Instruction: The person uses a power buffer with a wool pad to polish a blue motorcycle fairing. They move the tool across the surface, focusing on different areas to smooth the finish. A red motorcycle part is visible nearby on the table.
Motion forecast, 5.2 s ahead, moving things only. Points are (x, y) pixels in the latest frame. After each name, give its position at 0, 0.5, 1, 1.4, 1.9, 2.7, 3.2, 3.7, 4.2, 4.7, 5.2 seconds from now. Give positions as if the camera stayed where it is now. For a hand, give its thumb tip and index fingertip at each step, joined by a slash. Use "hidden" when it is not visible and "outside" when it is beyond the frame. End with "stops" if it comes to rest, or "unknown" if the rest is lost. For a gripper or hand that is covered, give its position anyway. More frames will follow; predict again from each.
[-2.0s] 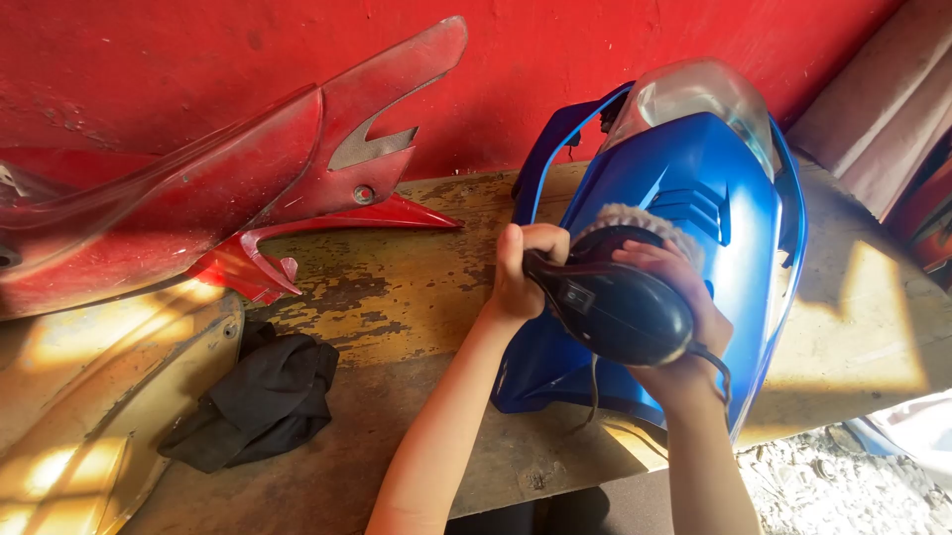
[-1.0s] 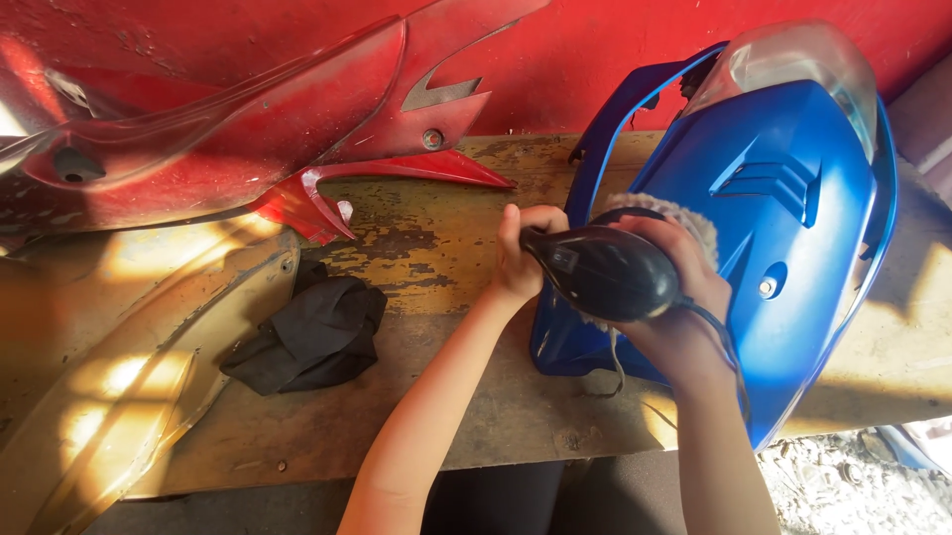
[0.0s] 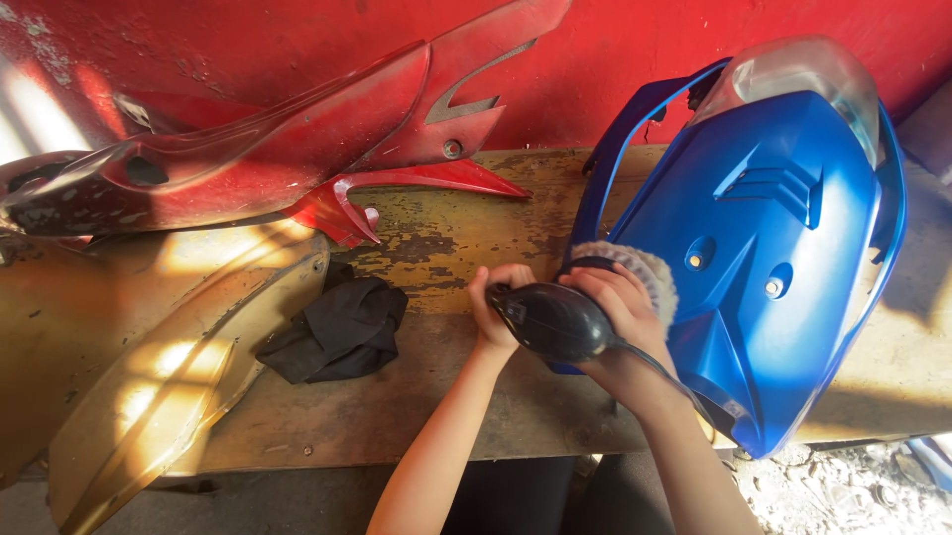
black power buffer with wool pad: (574, 309) (543, 329) (569, 332) (630, 320) (709, 304) (892, 347) outside outside outside outside outside
left hand: (483, 268)/(512, 297) (445, 299)/(483, 325) (469, 297)/(501, 325) (521, 267)/(554, 307) (591, 241)/(605, 285) (797, 256)/(764, 307) (889, 277)/(837, 323) outside/(901, 343) outside outside outside
right hand: (557, 338)/(571, 279) (526, 363)/(529, 304) (554, 361)/(562, 302) (608, 335)/(637, 290) (680, 324)/(730, 259) (838, 364)/(940, 318) (882, 382)/outside (922, 400)/outside outside outside outside

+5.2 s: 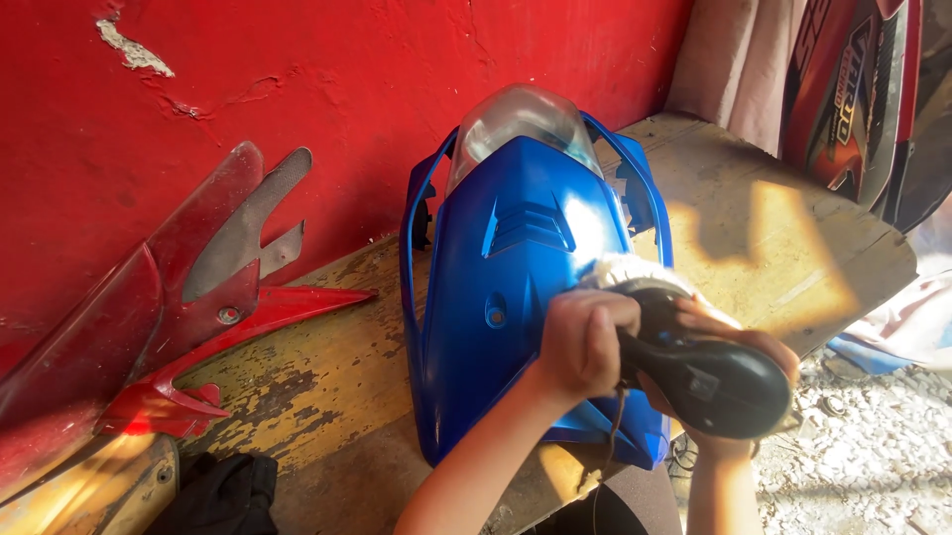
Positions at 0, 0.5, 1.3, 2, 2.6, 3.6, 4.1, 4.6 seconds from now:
black power buffer with wool pad: (683, 357) (621, 330) (531, 333) (468, 318) (450, 310) (389, 295) (362, 293) (353, 281)
left hand: (617, 309)/(619, 336) (536, 281)/(545, 310) (434, 287)/(464, 319) (376, 270)/(425, 300) (356, 258)/(403, 294) (294, 259)/(356, 288) (271, 262)/(337, 288) (261, 254)/(325, 282)
right hand: (641, 377)/(735, 333) (585, 362)/(660, 304) (508, 371)/(562, 303) (452, 341)/(495, 280) (435, 334)/(464, 275) (383, 335)/(389, 262) (354, 335)/(360, 256) (342, 320)/(340, 240)

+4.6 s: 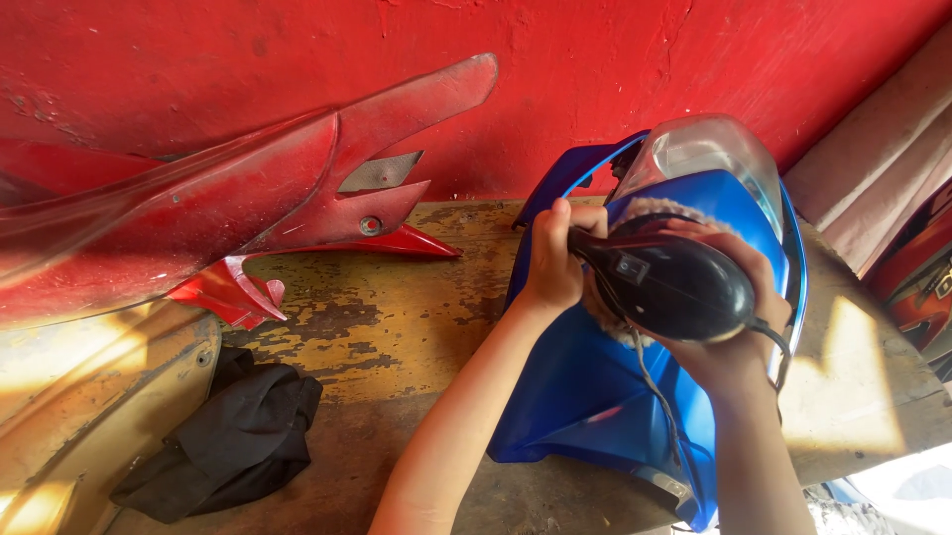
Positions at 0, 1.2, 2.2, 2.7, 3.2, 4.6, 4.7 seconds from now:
black power buffer with wool pad: (663, 278) (586, 274) (498, 300) (483, 297) (477, 307) (490, 399) (485, 396)
left hand: (557, 200)/(578, 254) (479, 211)/(509, 255) (399, 252)/(441, 285) (388, 250)/(430, 281) (377, 264)/(417, 293) (383, 365)/(417, 395) (380, 365)/(417, 397)
right hand: (621, 311)/(704, 236) (549, 305)/(595, 232) (466, 338)/(497, 262) (444, 331)/(461, 261) (451, 343)/(462, 274) (488, 446)/(487, 372) (482, 445)/(481, 371)

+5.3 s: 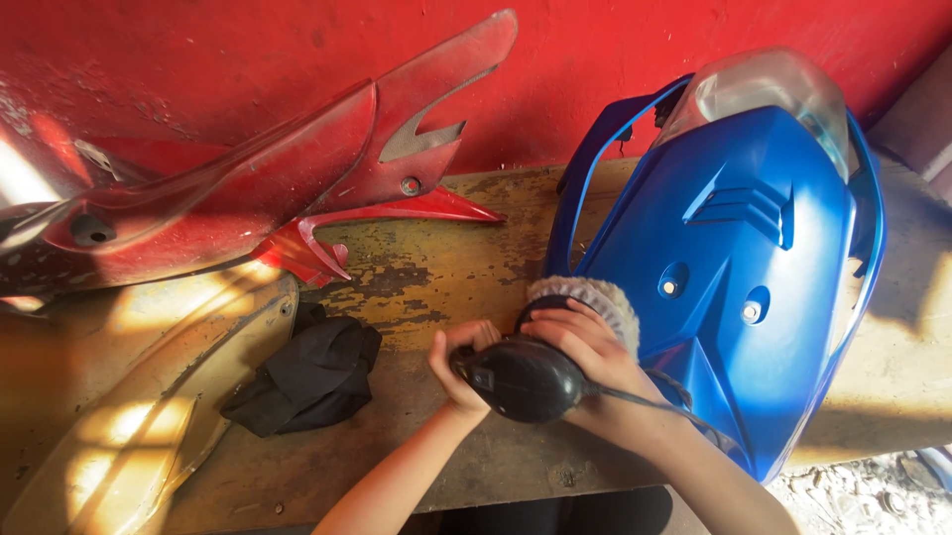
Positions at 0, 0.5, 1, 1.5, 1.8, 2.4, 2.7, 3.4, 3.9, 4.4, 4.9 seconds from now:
black power buffer with wool pad: (541, 363) (634, 359) (705, 342) (723, 346) (799, 361) (849, 392) (896, 431) outside outside (945, 411) (904, 331)
left hand: (439, 332)/(476, 362) (523, 317)/(548, 345) (615, 292)/(615, 308) (595, 290)/(626, 312) (677, 301)/(685, 326) (739, 322)/(727, 352) (808, 348)/(776, 380) (948, 386)/(876, 407) (935, 364)/(870, 389) (903, 321)/(851, 349) (861, 242)/(817, 280)
right hand: (535, 400)/(528, 328) (623, 388)/(659, 318) (680, 394)/(762, 316) (708, 367)/(766, 314) (770, 376)/(838, 330) (810, 400)/(888, 358) (834, 440)/(911, 402) (846, 454)/outside (845, 432)/outside (840, 405)/(948, 381) (806, 336)/(925, 303)

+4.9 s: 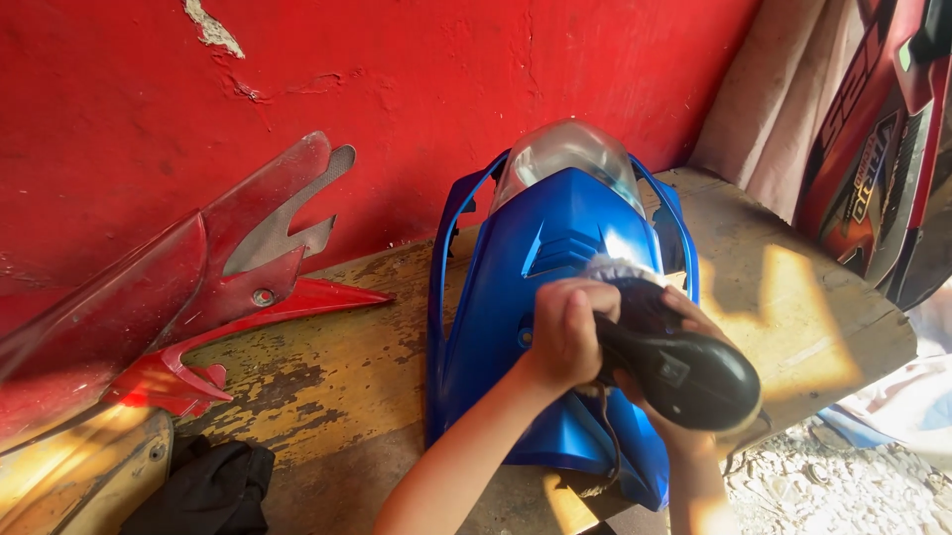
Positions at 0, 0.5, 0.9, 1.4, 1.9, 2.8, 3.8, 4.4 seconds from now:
black power buffer with wool pad: (669, 354) (638, 310) (635, 307) (620, 298) (587, 286) (498, 254) (441, 261) (412, 287)
left hand: (595, 293)/(594, 322) (553, 253)/(569, 286) (550, 249)/(568, 282) (533, 237)/(551, 274) (498, 228)/(526, 263) (399, 211)/(445, 247) (352, 223)/(390, 250) (319, 252)/(368, 276)
right hand: (616, 368)/(685, 320) (597, 336)/(645, 279) (596, 336)/(645, 272) (582, 327)/(627, 270) (557, 317)/(595, 247) (469, 294)/(496, 217) (421, 296)/(431, 220) (398, 327)/(404, 252)

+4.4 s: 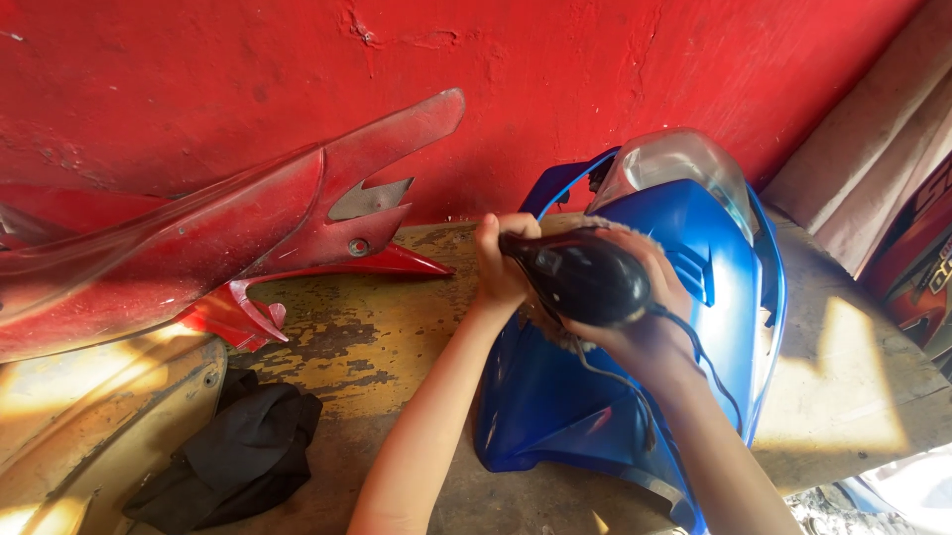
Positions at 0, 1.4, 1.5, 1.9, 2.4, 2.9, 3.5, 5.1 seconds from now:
black power buffer with wool pad: (586, 276) (614, 245) (620, 248) (612, 223) (618, 199) (669, 182) (779, 170) outside
left hand: (488, 218)/(518, 253) (517, 193)/(536, 226) (524, 191)/(543, 224) (520, 174)/(538, 206) (525, 151)/(545, 182) (571, 125)/(593, 165) (690, 92)/(687, 142) outside
right hand: (564, 314)/(605, 240) (598, 284)/(637, 203) (602, 284)/(649, 204) (603, 265)/(639, 179) (614, 235)/(647, 149) (659, 217)/(709, 133) (748, 197)/(803, 138) (895, 273)/(937, 241)

